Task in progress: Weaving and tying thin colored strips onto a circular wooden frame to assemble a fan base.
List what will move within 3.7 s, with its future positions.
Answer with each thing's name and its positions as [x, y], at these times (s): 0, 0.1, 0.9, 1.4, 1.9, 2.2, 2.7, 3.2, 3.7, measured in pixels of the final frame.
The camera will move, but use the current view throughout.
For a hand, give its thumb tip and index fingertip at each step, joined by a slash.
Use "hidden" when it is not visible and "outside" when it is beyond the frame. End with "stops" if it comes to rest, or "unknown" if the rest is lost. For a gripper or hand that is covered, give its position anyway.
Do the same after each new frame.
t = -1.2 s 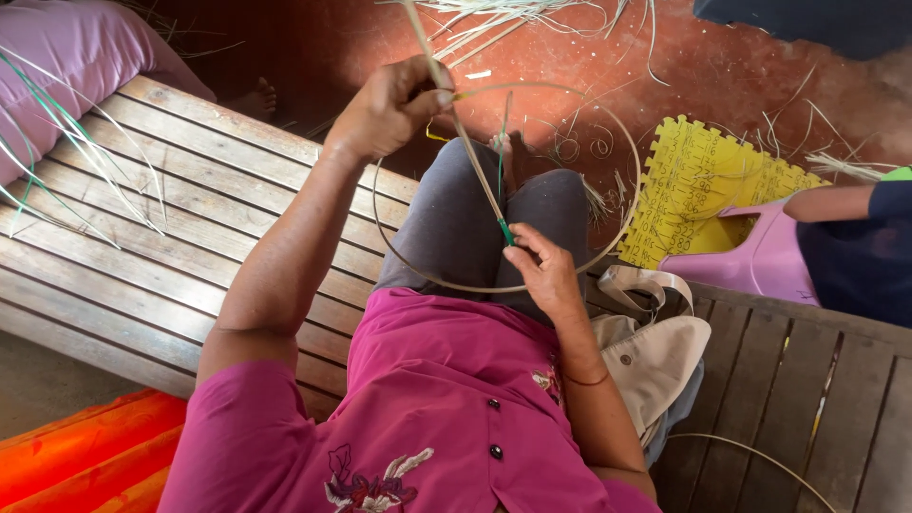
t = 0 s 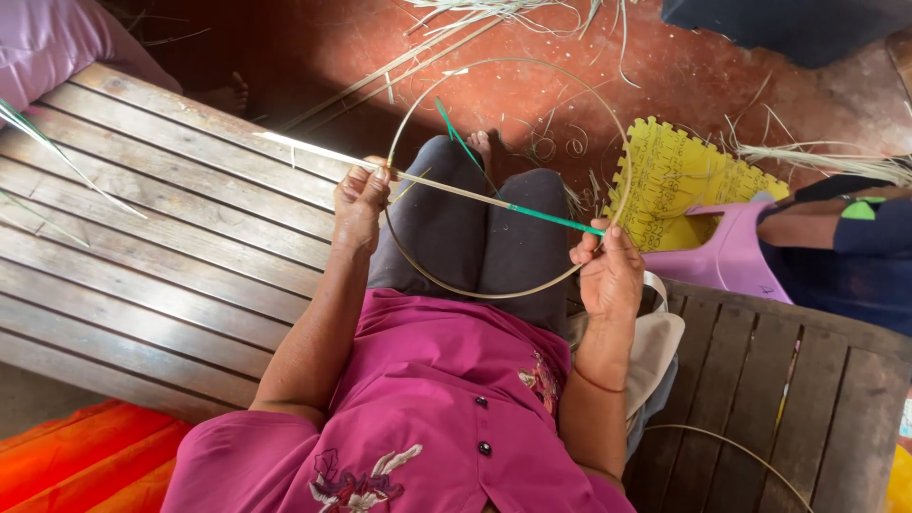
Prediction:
thin circular wooden hoop: [507, 178] [510, 180] [512, 176] [524, 181] [524, 181] [530, 182] [532, 186] [528, 185] [506, 183]
bamboo stick partly wrapped in green strip: [445, 188] [445, 188] [444, 189] [453, 195] [450, 195] [457, 198] [458, 202] [457, 201] [430, 195]
left hand: [385, 167]/[386, 162] [388, 166]/[388, 160] [383, 171]/[385, 166] [394, 180]/[395, 174] [391, 182]/[391, 176] [398, 185]/[398, 178] [401, 190]/[401, 184] [398, 189]/[398, 183] [376, 180]/[371, 174]
right hand: [616, 228]/[598, 220] [618, 229]/[600, 221] [619, 239]/[609, 222] [630, 240]/[625, 226] [627, 240]/[622, 231] [635, 242]/[632, 241] [636, 240]/[634, 234] [632, 238]/[629, 234] [609, 240]/[605, 232]

